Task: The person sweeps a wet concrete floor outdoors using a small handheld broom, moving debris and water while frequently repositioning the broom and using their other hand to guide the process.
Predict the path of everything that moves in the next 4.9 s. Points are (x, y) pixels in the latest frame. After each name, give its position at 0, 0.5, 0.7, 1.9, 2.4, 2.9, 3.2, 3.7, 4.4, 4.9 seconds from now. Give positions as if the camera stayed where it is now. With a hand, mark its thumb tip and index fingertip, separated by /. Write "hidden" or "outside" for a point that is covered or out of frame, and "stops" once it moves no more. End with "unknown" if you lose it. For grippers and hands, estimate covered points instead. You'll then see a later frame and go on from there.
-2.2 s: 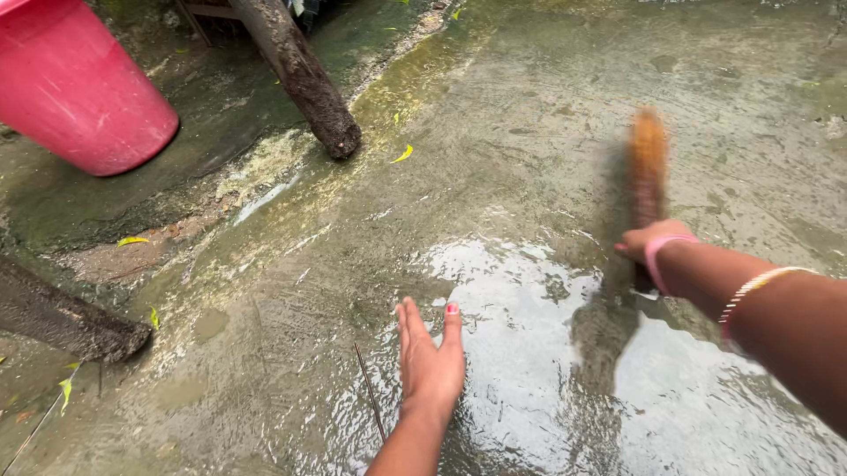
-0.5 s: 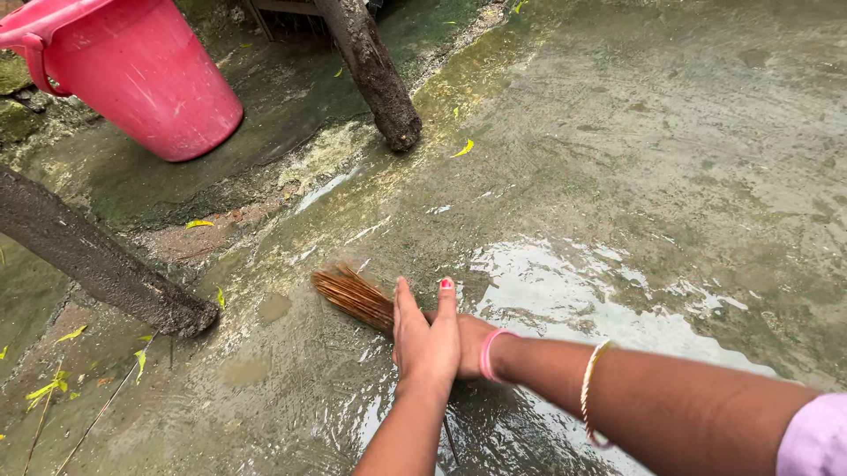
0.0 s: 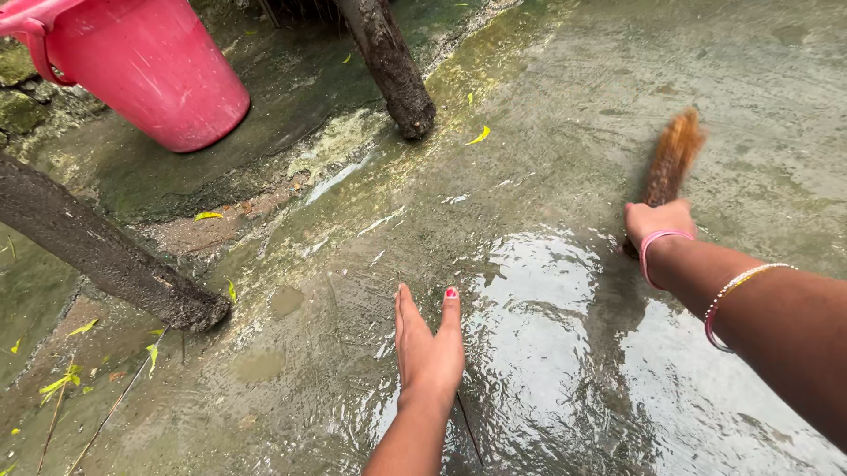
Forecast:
small brown stick broom: (666, 178) (385, 299) (412, 272) (374, 303) (630, 208) (347, 397) (480, 238) (397, 325) (657, 212) (341, 345)
left hand: (454, 291)/(396, 286) (449, 283)/(392, 279) (456, 288)/(395, 276) (443, 291)/(389, 283) (455, 301)/(400, 290) (445, 294)/(392, 281) (425, 303)/(379, 283) (433, 320)/(377, 295) (475, 282)/(420, 262) (423, 276)/(369, 267)
right hand: (626, 207)/(656, 217) (442, 347)/(446, 328) (471, 319)/(458, 290) (455, 349)/(444, 323) (596, 247)/(625, 252) (409, 421)/(404, 391) (485, 291)/(508, 267) (417, 391)/(436, 345) (631, 245)/(651, 253) (389, 407)/(397, 358)

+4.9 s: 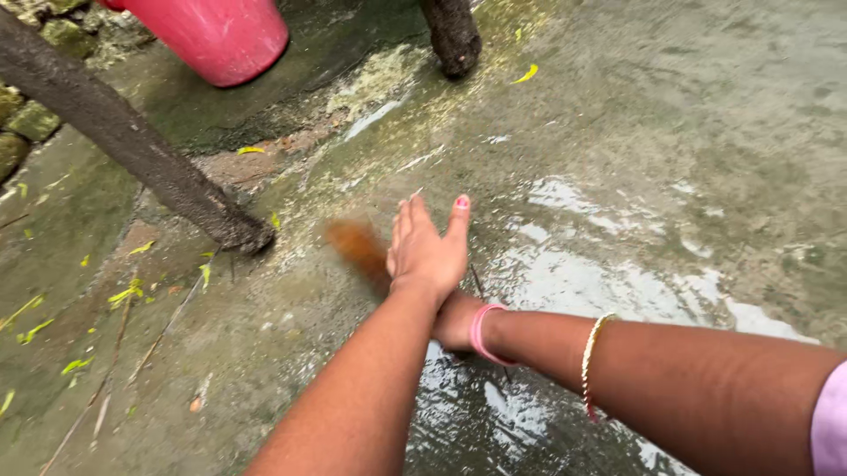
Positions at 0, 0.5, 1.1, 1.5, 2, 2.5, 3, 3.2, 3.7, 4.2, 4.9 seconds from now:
small brown stick broom: (379, 270) (713, 128) (391, 260) (648, 142) (442, 233) (560, 148) (461, 223) (344, 308) (635, 156) (402, 278) (754, 171)
left hand: (465, 201)/(410, 194) (460, 222)/(404, 211) (472, 217)/(417, 208) (489, 220)/(430, 202) (470, 220)/(412, 206) (452, 232)/(395, 212) (445, 231)/(390, 205) (446, 238)/(393, 211) (462, 251)/(407, 223) (509, 228)/(449, 205) (526, 233)/(467, 202)
right hand: (423, 329)/(431, 287) (666, 175)/(721, 168) (440, 329)/(443, 313) (618, 186)/(661, 178) (468, 306)/(480, 279) (551, 198)/(577, 187) (470, 270)/(476, 258) (410, 373)/(403, 346) (607, 199)/(648, 186) (467, 344)/(464, 334) (698, 217)/(756, 211)

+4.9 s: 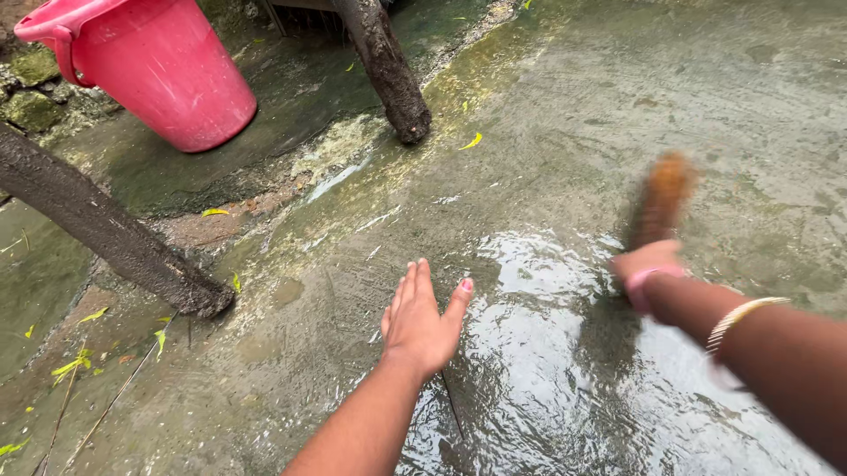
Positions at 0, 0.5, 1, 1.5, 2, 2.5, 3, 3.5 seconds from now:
small brown stick broom: (655, 222) (340, 379) (568, 221) (306, 445) (537, 229) (244, 467) (523, 229) (275, 410)
left hand: (468, 285)/(416, 259) (452, 286)/(399, 262) (399, 280)/(349, 249) (382, 295)/(334, 263) (396, 338)/(349, 309) (381, 307)/(335, 294) (369, 324)/(322, 307) (338, 316)/(291, 308)
right hand: (617, 263)/(663, 255) (399, 422)/(397, 411) (547, 266)/(573, 258) outside/(340, 434) (514, 276)/(547, 264) outside/(330, 468) (507, 268)/(536, 254) outside/(319, 455)

